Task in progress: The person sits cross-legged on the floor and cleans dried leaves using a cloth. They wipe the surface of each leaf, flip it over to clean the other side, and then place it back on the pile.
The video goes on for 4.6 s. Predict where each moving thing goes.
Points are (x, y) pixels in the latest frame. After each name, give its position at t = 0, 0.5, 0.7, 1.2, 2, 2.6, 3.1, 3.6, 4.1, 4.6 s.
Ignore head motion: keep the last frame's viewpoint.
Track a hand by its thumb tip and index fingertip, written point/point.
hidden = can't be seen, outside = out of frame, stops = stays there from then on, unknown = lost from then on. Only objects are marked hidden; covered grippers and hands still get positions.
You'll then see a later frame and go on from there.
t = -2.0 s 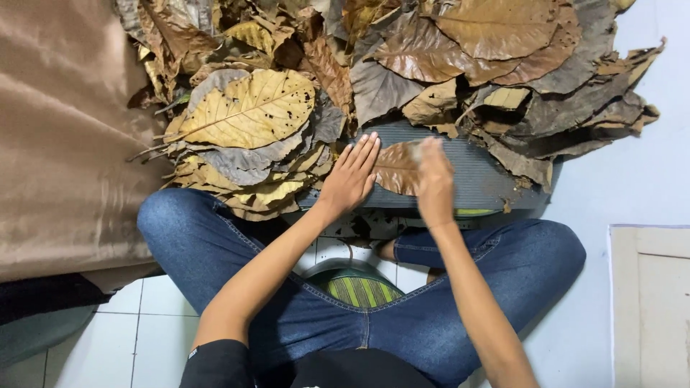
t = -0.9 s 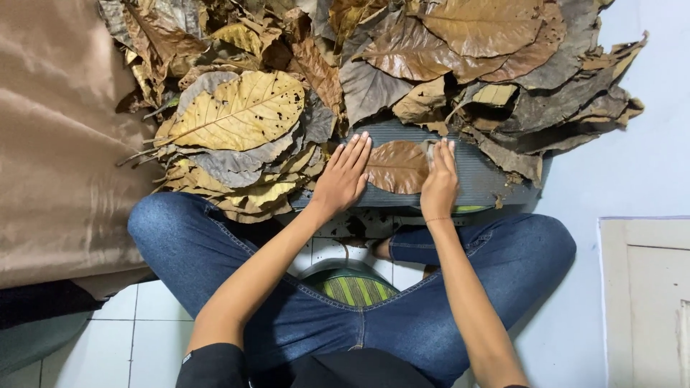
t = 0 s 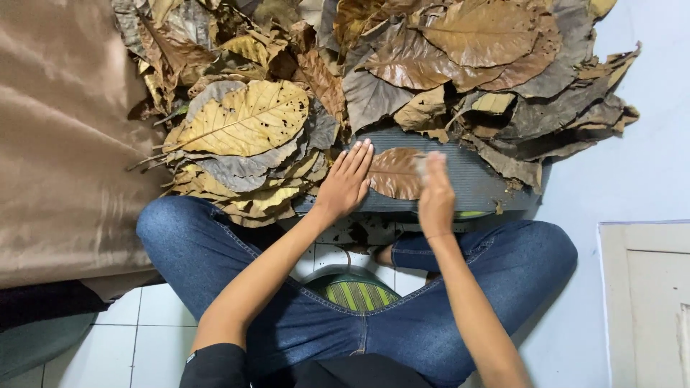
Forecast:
small grey cloth: (427, 166) (390, 178) (428, 164) (420, 154) (420, 155) (399, 184) (412, 168) (432, 164) (429, 167) (398, 176)
right hand: (425, 177)/(423, 156) (394, 189)/(386, 175) (414, 182)/(410, 167) (421, 165)/(417, 146) (419, 164)/(420, 144) (401, 195)/(393, 178) (412, 180)/(413, 161) (427, 176)/(428, 157) (421, 180)/(423, 161) (395, 189)/(393, 174)

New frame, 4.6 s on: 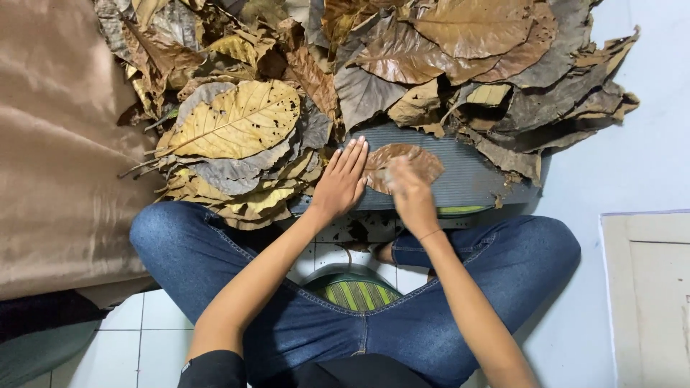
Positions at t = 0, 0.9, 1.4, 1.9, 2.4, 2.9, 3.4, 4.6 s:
small grey cloth: (394, 172) (383, 171) (406, 160) (414, 151) (423, 152) (429, 160) (451, 155) (468, 159)
left hand: (367, 177)/(368, 145) (367, 178)/(369, 145) (366, 178)/(367, 145) (366, 178)/(367, 146) (366, 178)/(367, 145) (367, 179)/(367, 146) (366, 179)/(367, 147) (366, 164)/(374, 159)
right hand: (391, 186)/(388, 171) (388, 176)/(378, 171) (407, 170)/(395, 158) (420, 164)/(410, 147) (424, 174)/(420, 147) (432, 172)/(425, 145) (455, 164)/(459, 149) (429, 158)/(425, 160)

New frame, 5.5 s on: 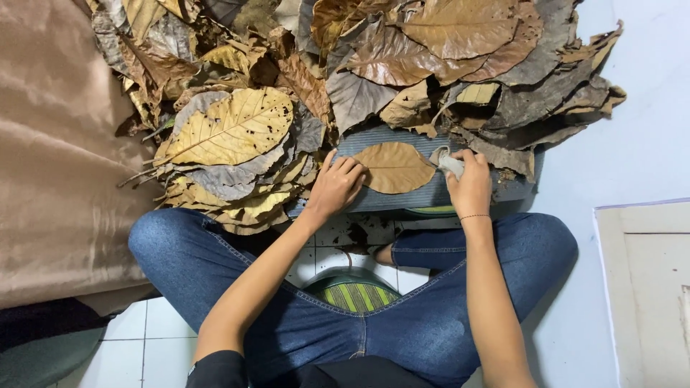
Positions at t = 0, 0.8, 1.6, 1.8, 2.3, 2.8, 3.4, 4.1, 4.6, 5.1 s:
small grey cloth: (448, 163) (398, 164) (398, 150) (370, 153) (361, 153) (368, 152) (397, 156) (392, 156) (389, 152) (370, 152)
left hand: (364, 176)/(362, 173) (403, 170)/(404, 150) (405, 163)/(417, 145) (379, 161)/(375, 137) (374, 164)/(370, 139) (375, 163)/(379, 138) (404, 174)/(408, 145) (397, 171)/(404, 148) (394, 167)/(400, 141) (371, 156)/(379, 137)
right hand: (452, 172)/(456, 158) (438, 167)/(443, 150) (432, 162)/(453, 140) (432, 162)/(451, 138) (434, 161)/(452, 137) (440, 161)/(452, 138) (425, 159)/(454, 138) (433, 156)/(457, 138) stops

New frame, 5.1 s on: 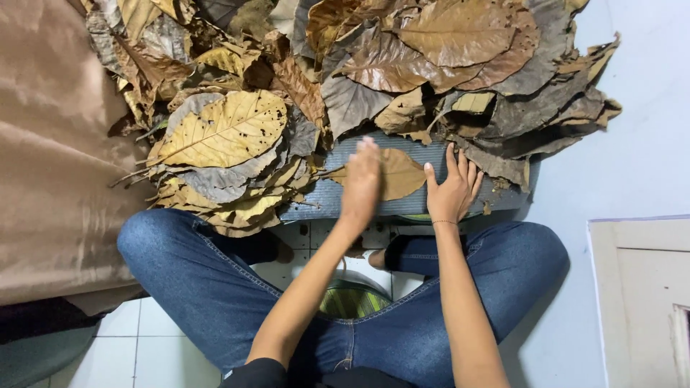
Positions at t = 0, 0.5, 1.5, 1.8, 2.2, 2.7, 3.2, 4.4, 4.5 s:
small grey cloth: (364, 157) (363, 158) (363, 161) (399, 168) (400, 168) (393, 159) (396, 156) (396, 163) (379, 160)
left hand: (366, 162)/(374, 142) (363, 163)/(367, 144) (368, 175)/(370, 149) (395, 186)/(409, 157) (405, 184)/(413, 156) (398, 174)/(404, 148) (395, 165)/(403, 143) (404, 179)/(406, 153) (391, 173)/(388, 150)

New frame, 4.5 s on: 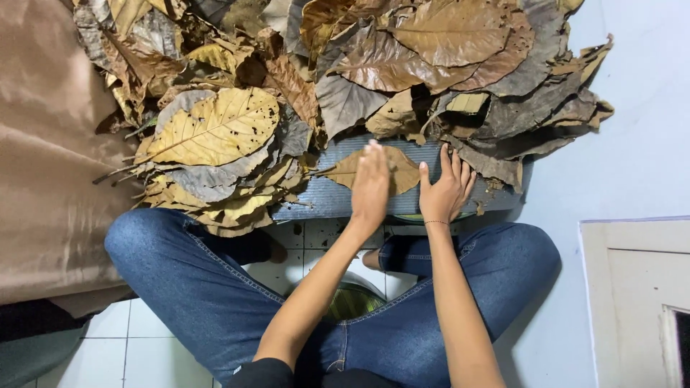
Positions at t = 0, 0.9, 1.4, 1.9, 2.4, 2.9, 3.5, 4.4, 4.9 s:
small grey cloth: (372, 160) (328, 92) (332, 108) (325, 110) stops
smooth oval brown leaf: (373, 171) (373, 171) (373, 171) (373, 173) (384, 170) (401, 169) (218, 127) (226, 124) (225, 130)
left hand: (383, 172)/(381, 149) (343, 105)/(340, 69) (335, 140)/(337, 123) (322, 180)/(321, 173) (332, 179)/(332, 163) (354, 184)/(347, 182) (174, 148)/(156, 140) (265, 138)/(224, 108) (389, 45)/(388, 11)
right hand: (423, 163)/(446, 147) (425, 163)/(447, 148) (433, 160)/(449, 144) (418, 174)/(423, 170) (437, 167)/(440, 166) (457, 157)/(463, 157) (264, 108)/(253, 91) (309, 119)/(303, 111) (488, 21)/(504, 20)

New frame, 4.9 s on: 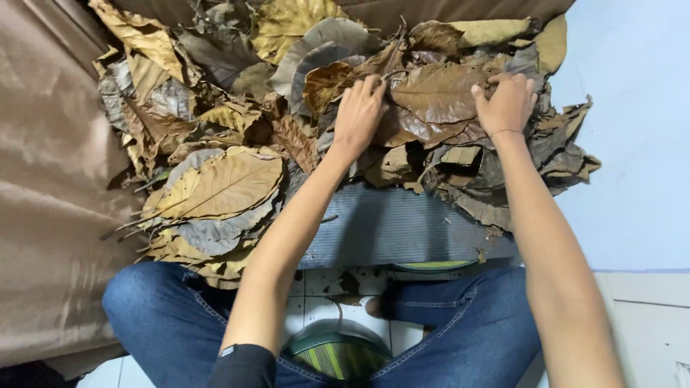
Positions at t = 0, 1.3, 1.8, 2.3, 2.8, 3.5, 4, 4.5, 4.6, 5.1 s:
small grey cloth: (328, 143) (328, 143) (328, 143) (328, 143) (324, 171) (385, 192) (403, 231) (406, 218) (423, 212) (404, 222)
brown leaf with ragged edges: (439, 93) (387, 236) stops
left hand: (385, 106)/(382, 78) (339, 248)/(342, 224) (337, 241)/(323, 207) (341, 244)/(325, 207) (340, 244)/(321, 209) (339, 244)/(322, 209) (349, 237)/(346, 206) stops
right hand: (474, 84)/(489, 83) (423, 224)/(425, 220) (426, 223)/(426, 221) (413, 208)/(416, 202) (334, 177)/(306, 148) (389, 201)/(394, 189) (414, 240)/(417, 233) (404, 233)/(399, 213) (419, 227)/(418, 207) (397, 233)/(394, 228)

